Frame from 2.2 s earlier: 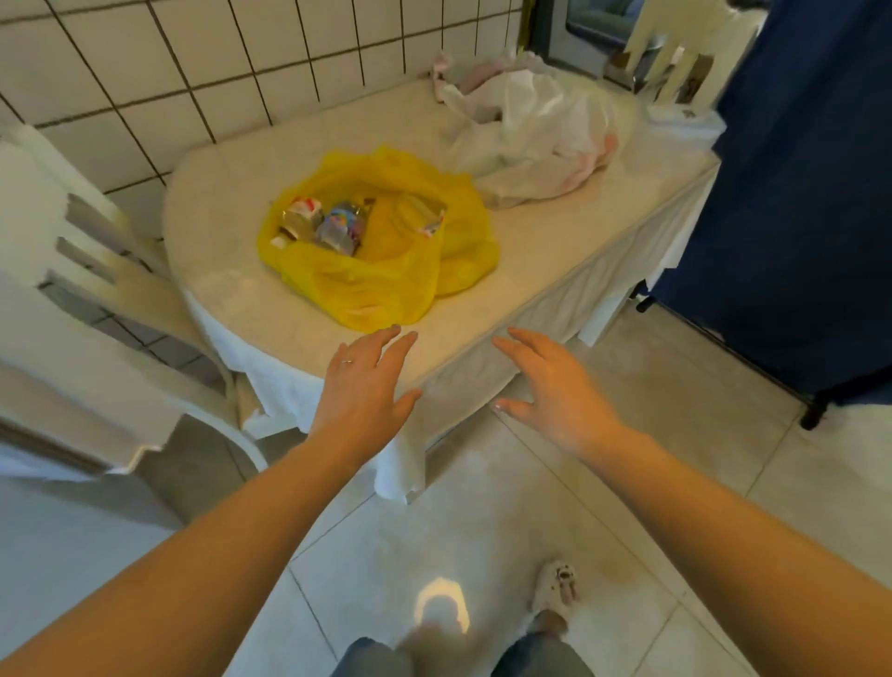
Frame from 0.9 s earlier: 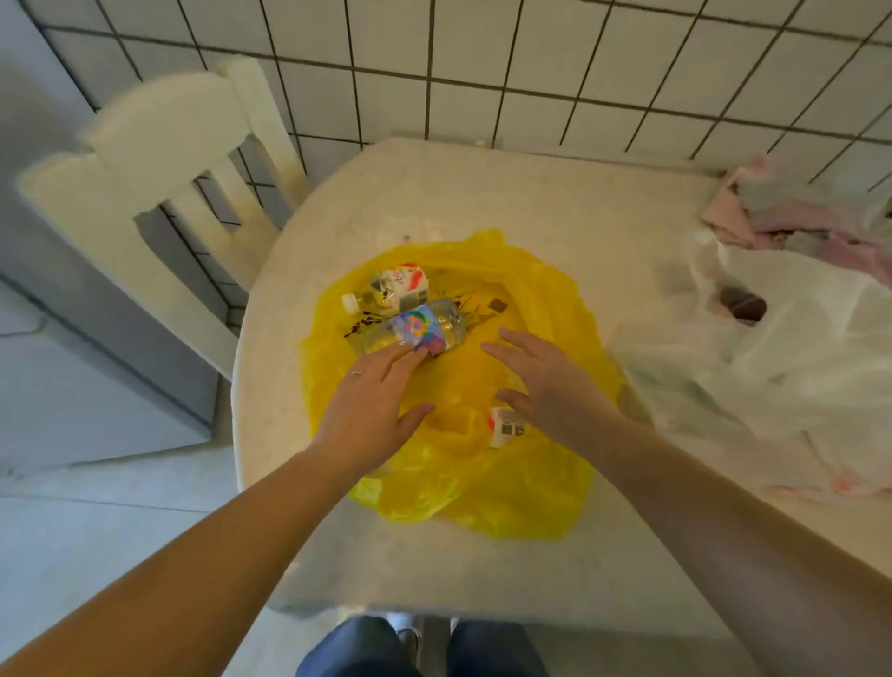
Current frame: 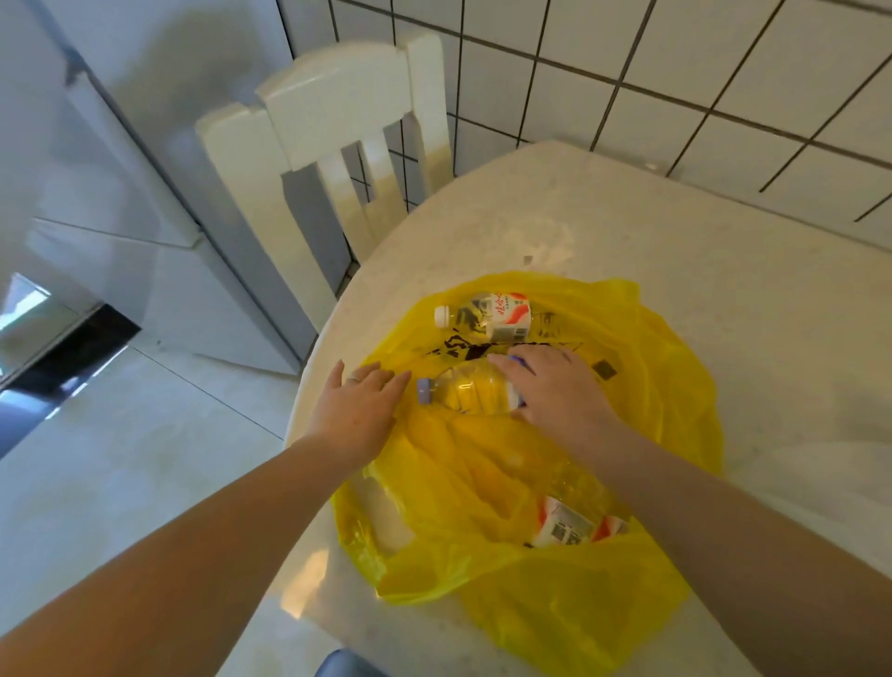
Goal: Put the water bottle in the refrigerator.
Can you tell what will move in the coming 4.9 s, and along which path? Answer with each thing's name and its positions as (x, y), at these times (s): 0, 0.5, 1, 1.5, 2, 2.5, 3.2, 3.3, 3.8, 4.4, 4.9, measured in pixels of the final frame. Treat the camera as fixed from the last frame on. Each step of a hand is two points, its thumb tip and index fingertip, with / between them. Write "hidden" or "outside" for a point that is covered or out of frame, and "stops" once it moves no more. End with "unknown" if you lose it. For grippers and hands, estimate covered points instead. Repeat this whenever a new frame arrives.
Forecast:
water bottle with blue cap and blue label: (495, 389) (500, 374) (432, 348) (427, 350) (402, 312) (405, 301) (450, 351) (454, 353) (417, 336) outside outside
clear water bottle with red and white label: (502, 317) (502, 317) (502, 317) (502, 317) (494, 320) (496, 308) (533, 336) (531, 337) (514, 317) outside outside
left hand: (398, 405)/(413, 358) (451, 380)/(450, 340) (447, 361)/(430, 300) (449, 363)/(421, 301) (423, 320)/(389, 265) (426, 309)/(393, 256) (468, 364)/(445, 303) (475, 367)/(448, 304) (434, 351)/(400, 286) outside outside
right hand: (508, 407)/(491, 346) (498, 401)/(493, 333) (414, 382)/(443, 321) (428, 396)/(447, 319) (476, 339)/(462, 290) (492, 322)/(475, 274) (519, 354)/(554, 275) (515, 359)/(548, 279) (503, 341)/(535, 246) outside outside

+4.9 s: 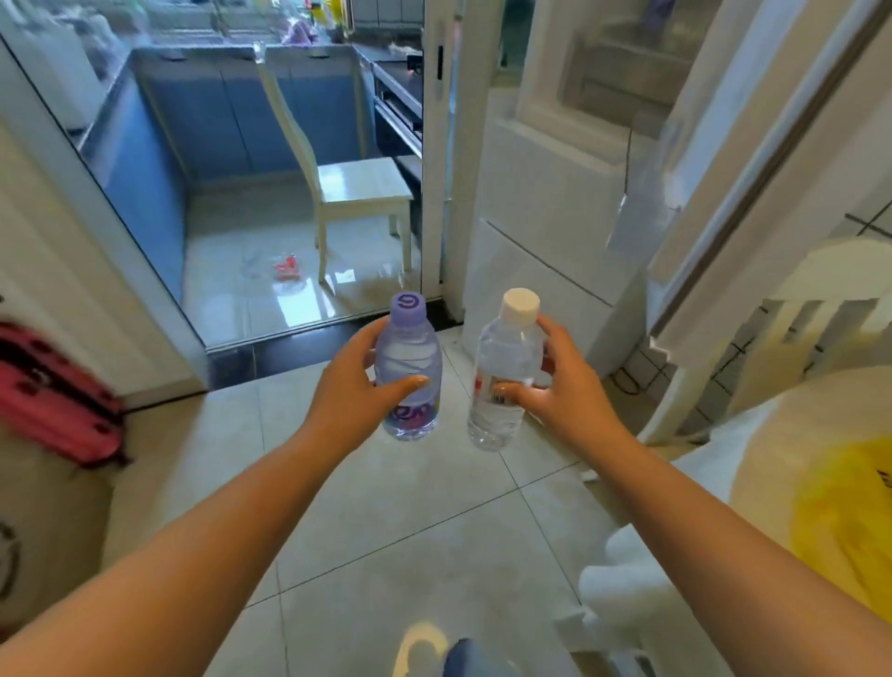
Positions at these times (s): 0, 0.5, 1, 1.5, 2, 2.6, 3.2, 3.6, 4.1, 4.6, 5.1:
water bottle with blue cap and blue label: (408, 370) (388, 189) (477, 53) outside outside outside outside outside outside outside outside
clear water bottle with red and white label: (505, 371) (445, 181) (514, 44) outside outside outside outside outside outside outside outside
left hand: (424, 371)/(397, 315) (397, 170)/(382, 138) (487, 42)/(480, 10) outside outside outside (711, 15)/outside (715, 16)/outside (716, 23)/outside (676, 9)/outside outside
right hand: (491, 384)/(520, 311) (440, 192)/(467, 157) (512, 53)/(539, 13) outside outside outside (723, 11)/outside (751, 14)/outside (750, 7)/outside outside outside

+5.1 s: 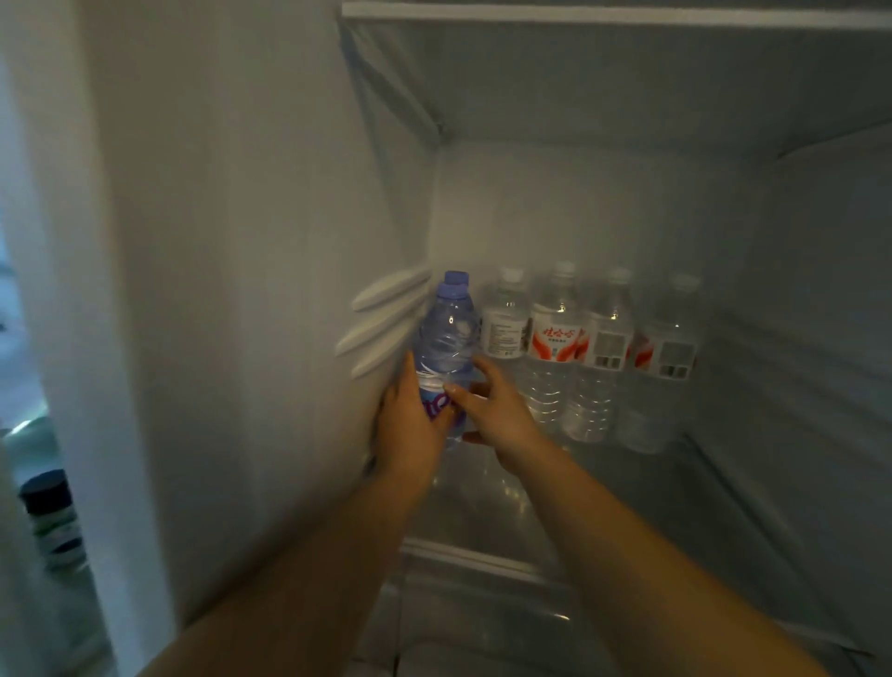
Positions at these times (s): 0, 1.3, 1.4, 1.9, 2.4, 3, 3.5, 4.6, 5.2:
water bottle with blue cap and blue label: (446, 366) (380, 441) (380, 441) hidden hidden hidden hidden hidden hidden
left hand: (456, 386)/(431, 359) outside outside unknown
right hand: (445, 385)/(459, 358) outside unknown

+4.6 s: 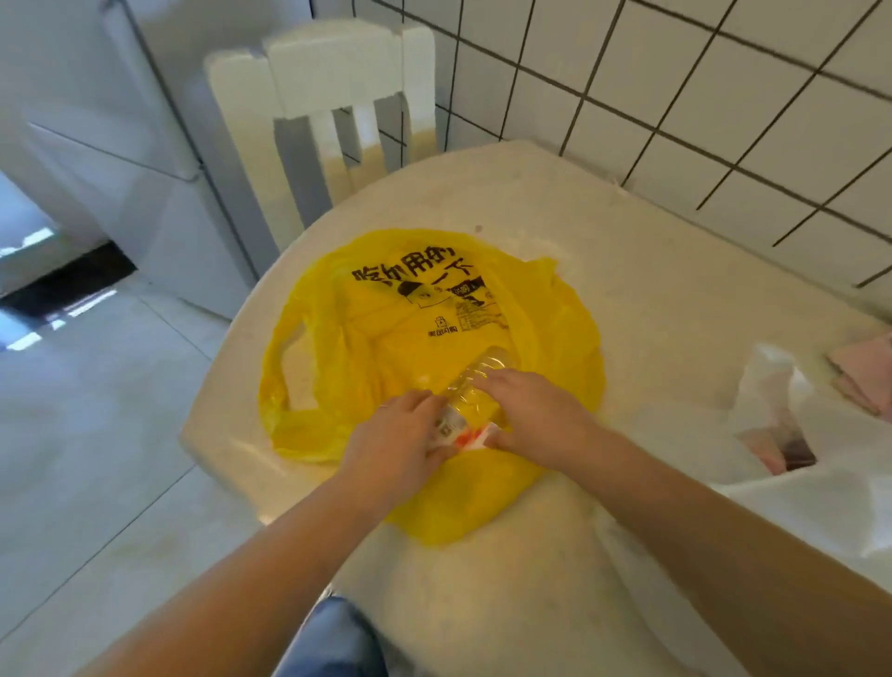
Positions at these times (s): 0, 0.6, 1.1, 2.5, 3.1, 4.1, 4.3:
clear water bottle with red and white label: (464, 402) (464, 402) (459, 409) (414, 279) stops
clear water bottle with red and white label: (486, 436) (486, 436) (486, 436) (486, 436) (486, 436) (483, 376) (487, 341)
yellow plastic bag: (435, 374) (435, 405) (435, 404) (437, 415) stops
left hand: (460, 439)/(452, 385) (461, 563)/(456, 474) (428, 503)/(397, 440) (422, 286)/(397, 224) (465, 423)/(431, 360) (465, 414)/(432, 364) (491, 360)/(472, 301)
right hand: (477, 433)/(465, 371) (513, 521)/(504, 420) (433, 483)/(399, 437) (414, 286)/(422, 227) (482, 411)/(468, 356) (477, 417)/(481, 344) (473, 362)/(502, 302)

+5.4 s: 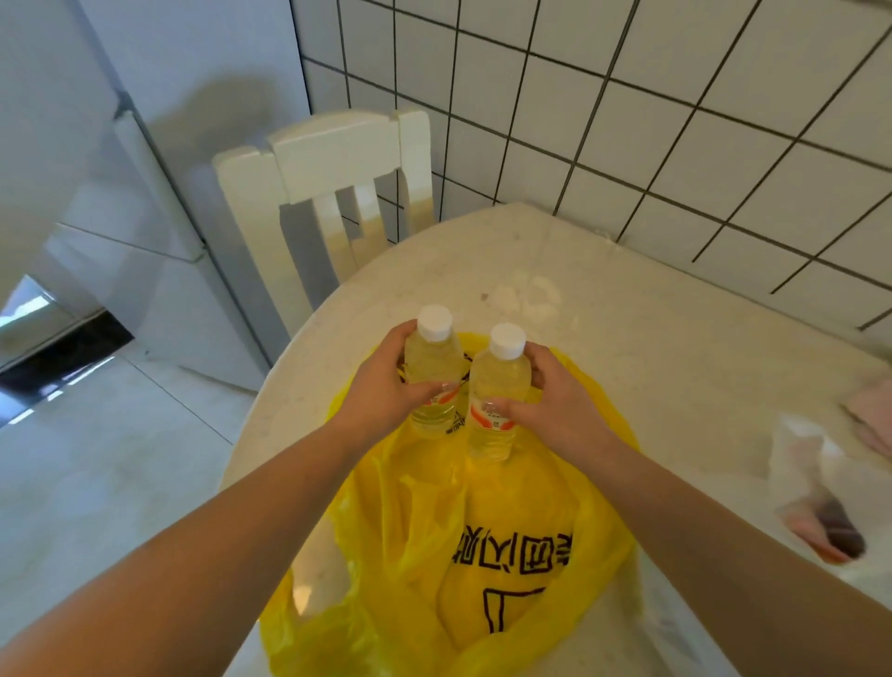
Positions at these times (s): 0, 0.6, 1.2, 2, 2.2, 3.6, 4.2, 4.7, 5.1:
clear water bottle with red and white label: (435, 374) (104, 539) hidden outside outside outside outside outside outside
clear water bottle with red and white label: (498, 394) (293, 476) outside outside outside outside outside outside outside
left hand: (455, 383)/(429, 319) (130, 516)/(36, 455) unknown
right hand: (480, 402)/(504, 340) (273, 482)/(285, 383) unknown

